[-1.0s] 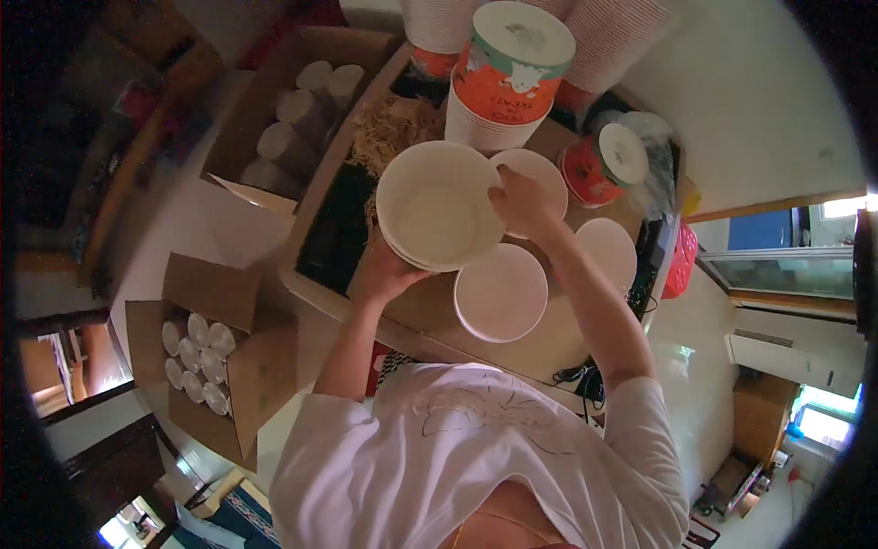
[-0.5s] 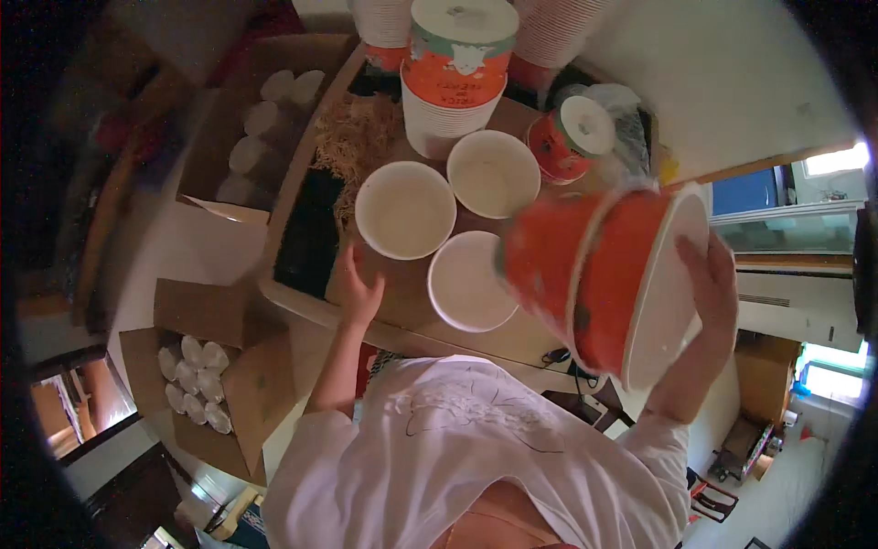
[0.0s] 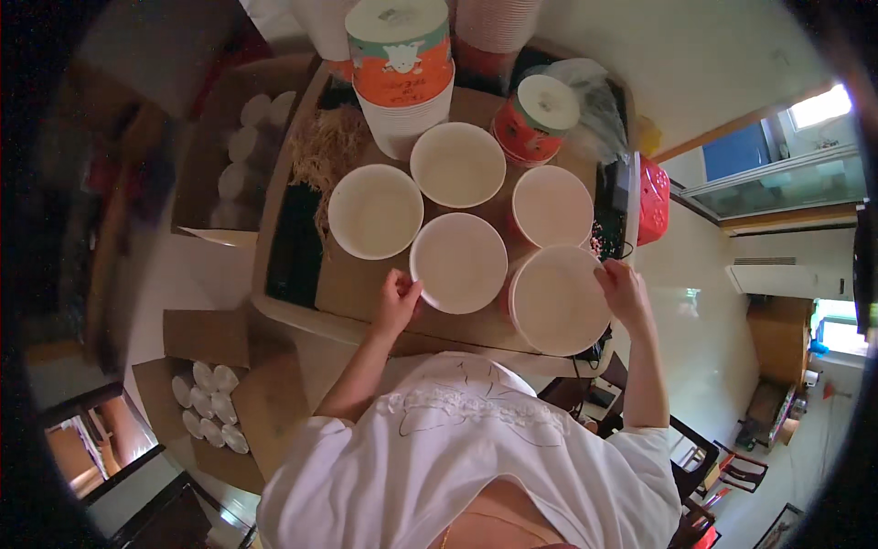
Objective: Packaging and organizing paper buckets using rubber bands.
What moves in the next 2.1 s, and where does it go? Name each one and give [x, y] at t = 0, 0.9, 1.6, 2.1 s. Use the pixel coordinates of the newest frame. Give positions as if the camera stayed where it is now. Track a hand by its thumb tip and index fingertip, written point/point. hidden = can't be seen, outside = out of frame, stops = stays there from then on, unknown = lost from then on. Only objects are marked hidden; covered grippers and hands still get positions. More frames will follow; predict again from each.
orange paper bucket with white interior: [561, 299] [385, 7] [392, 54] [392, 54]
orange paper bucket with white interior: [515, 271] [539, 299] stops
left hand: [420, 282]/[408, 286] [311, 33]/[317, 23] [332, 248]/[330, 248] [362, 295]/[361, 290]
right hand: [604, 270]/[607, 270] [483, 61]/[461, 23] [693, 540]/[687, 511] [604, 350]/[602, 332]

